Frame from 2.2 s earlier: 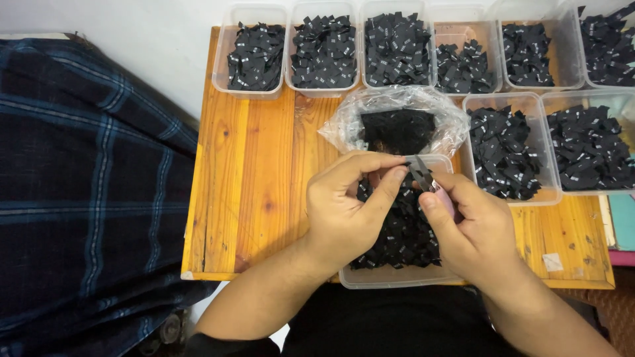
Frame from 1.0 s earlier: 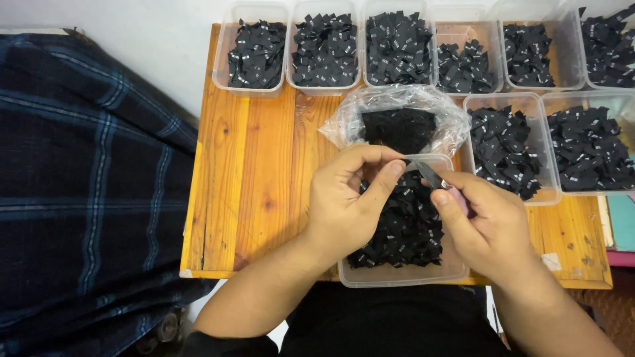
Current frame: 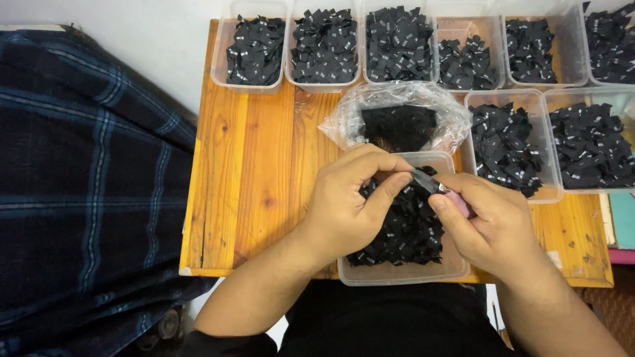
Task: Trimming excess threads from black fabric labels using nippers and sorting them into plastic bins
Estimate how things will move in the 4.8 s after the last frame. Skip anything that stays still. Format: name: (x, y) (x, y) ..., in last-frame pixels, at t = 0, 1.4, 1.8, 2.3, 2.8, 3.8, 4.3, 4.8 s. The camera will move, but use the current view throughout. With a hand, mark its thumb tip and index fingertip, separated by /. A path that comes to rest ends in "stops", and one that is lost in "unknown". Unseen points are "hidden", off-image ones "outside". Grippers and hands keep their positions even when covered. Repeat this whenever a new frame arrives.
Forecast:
pink-handled thread nippers: (446, 193) (444, 144) (449, 127) (470, 121) (509, 138) (453, 145) (480, 121) (482, 132)
black fabric label: (411, 174) (384, 137) (378, 138) (376, 132) (381, 135) (408, 148) hidden hidden
left hand: (407, 175)/(411, 174) (380, 144)/(383, 133) (376, 143)/(379, 138) (375, 143)/(376, 138) (383, 148)/(379, 124) (398, 160)/(392, 123) (313, 67)/(310, 48) (360, 83)/(357, 62)
right hand: (436, 199)/(437, 183) (440, 142)/(444, 149) (439, 134)/(458, 130) (498, 118)/(456, 110) (527, 142)/(494, 124) (418, 151)/(421, 152) (462, 128)/(443, 127) (468, 133)/(452, 123)

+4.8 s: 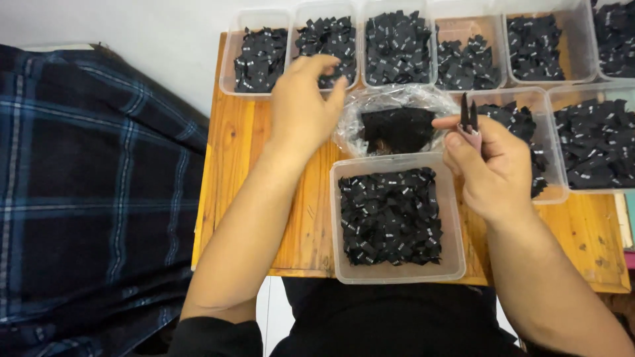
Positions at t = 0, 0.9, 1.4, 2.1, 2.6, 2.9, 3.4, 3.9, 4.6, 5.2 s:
pink-handled thread nippers: (469, 132) (471, 135) (476, 137) (475, 140) (458, 174) (466, 176) (467, 161) (467, 159) outside outside
black fabric label: hidden hidden hidden hidden (420, 185) (425, 184) (418, 170) hidden hidden hidden
left hand: (351, 88)/(349, 68) (399, 185)/(403, 188) (397, 188)/(400, 192) (410, 187)/(410, 188) (417, 191)/(416, 193) (404, 181)/(415, 172) (403, 176)/(409, 153) (396, 174)/(398, 149) (394, 226)/(401, 219) (396, 198)/(414, 184)
right hand: (455, 133)/(441, 124) (448, 139)/(442, 125) (451, 137)/(443, 125) (450, 139)/(442, 129) (429, 183)/(420, 178) (427, 183)/(431, 184) (428, 168)/(433, 168) (430, 168)/(425, 156) (633, 156)/(633, 164) outside

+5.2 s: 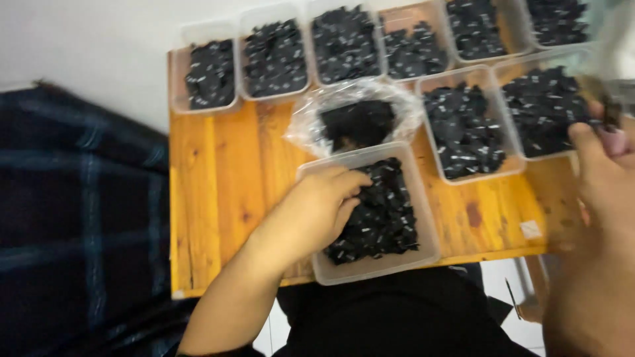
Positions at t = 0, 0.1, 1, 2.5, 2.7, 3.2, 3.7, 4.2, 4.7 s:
pink-handled thread nippers: (612, 134) (602, 137) (412, 189) (417, 184) (417, 181) (391, 184) (388, 188) (388, 188) (392, 176)
black fabric label: hidden hidden (372, 193) (372, 188) (369, 183) (337, 165) (335, 169) (336, 170) (337, 162)
left hand: (359, 195)/(374, 180) (357, 193)/(369, 173) (360, 200)/(364, 178) (364, 190)/(362, 192) (358, 184)/(359, 180) (334, 169)/(339, 171) (334, 174)/(338, 172) (334, 174)/(338, 172) (335, 167)/(337, 161)
right hand: (581, 129)/(594, 108) (554, 137)/(559, 115) (383, 201)/(383, 200) (383, 191)/(384, 191) (386, 188)/(383, 183) (389, 191)/(382, 177) (380, 194)/(378, 181) (379, 191)/(377, 177) (385, 180)/(380, 177)

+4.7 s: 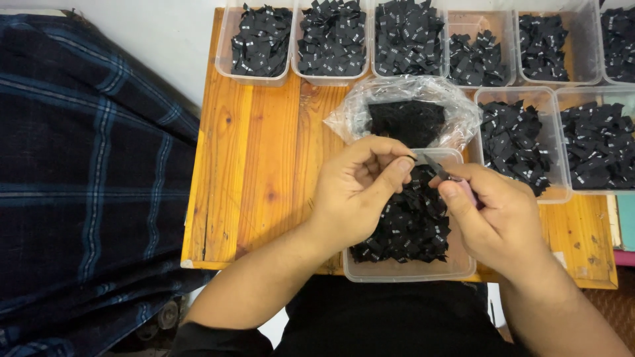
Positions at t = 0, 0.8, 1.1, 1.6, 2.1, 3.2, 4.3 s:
pink-handled thread nippers: (452, 181) (461, 155) (457, 153) (453, 126) (451, 157) (631, 153) (517, 190)
left hand: (407, 163)/(410, 157) (406, 155)/(411, 147) (407, 160)/(413, 150) (407, 165)/(408, 151) (415, 183)/(408, 120) (380, 195)/(396, 201) (376, 196)/(383, 205)
right hand: (447, 185)/(436, 180) (422, 157)/(426, 145) (426, 150)/(427, 151) (442, 132)/(435, 126) (418, 165)/(416, 161) (617, 140)/(618, 158) (484, 181)/(477, 186)

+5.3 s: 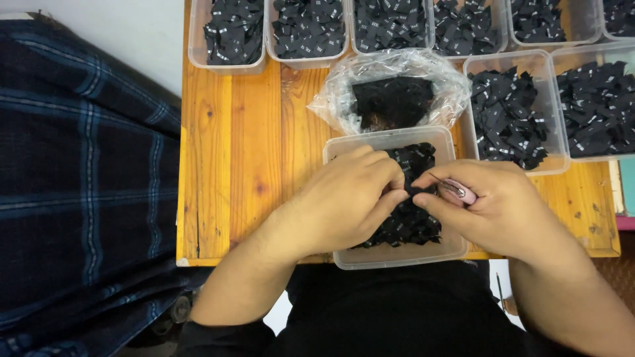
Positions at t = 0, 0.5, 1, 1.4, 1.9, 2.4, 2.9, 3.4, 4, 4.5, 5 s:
pink-handled thread nippers: (455, 190) (456, 208) (479, 182) (472, 177) (479, 172) (439, 166) (431, 171) (430, 172) (443, 168) (476, 162) (517, 152)
black fabric label: (413, 191) (410, 180) (408, 174) (415, 173) (420, 175) (403, 156) (400, 157) (402, 157) (404, 158) (419, 172) (457, 154)
left hand: (405, 192)/(392, 198) (404, 176)/(403, 174) (406, 181)/(403, 139) (408, 171)/(410, 161) (415, 175)/(418, 168) (397, 158)/(405, 151) (396, 161)/(402, 154) (398, 161)/(405, 154) (402, 164)/(406, 150) (414, 181)/(413, 139) (395, 186)/(410, 179)
right hand: (417, 198)/(420, 187) (416, 187)/(413, 181) (428, 181)/(428, 172) (423, 180)/(425, 174) (432, 174)/(431, 172) (441, 177)/(418, 172) (428, 180)/(415, 175) (427, 179)/(413, 172) (441, 177)/(426, 172) (440, 165)/(442, 172) (479, 145)/(479, 153)

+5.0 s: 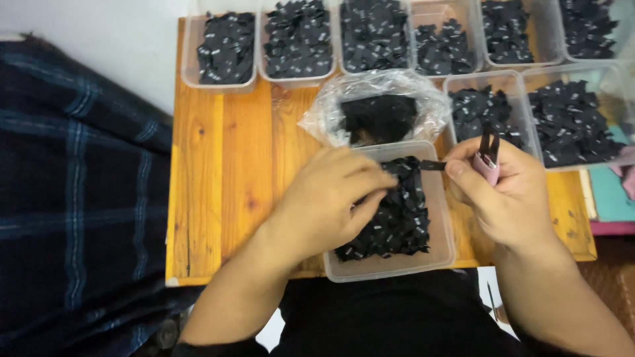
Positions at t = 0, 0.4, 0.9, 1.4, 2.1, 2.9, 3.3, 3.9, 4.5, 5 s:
pink-handled thread nippers: (486, 163) (611, 148) (601, 152) (595, 168) (460, 190) (462, 193) (455, 193) (456, 188) (440, 190) (426, 202)
black fabric label: hidden hidden hidden hidden (410, 190) (397, 189) (402, 190) (406, 190) (391, 184) (388, 187)
left hand: (376, 197)/(390, 190) (362, 203)/(377, 216) (349, 196)/(375, 190) (360, 192)/(362, 207) (399, 187)/(399, 192) (397, 190)/(401, 177) (396, 188)/(395, 184) (400, 192)/(406, 183) (388, 187)/(388, 187) (384, 188)/(385, 188)
right hand: (451, 157)/(453, 164) (589, 136)/(587, 141) (585, 138)/(583, 129) (567, 158)/(540, 137) (425, 201)/(419, 191) (417, 195)/(414, 194) (410, 199)/(409, 191) (414, 194)/(416, 194) (440, 198)/(406, 187) (421, 212)/(410, 195)

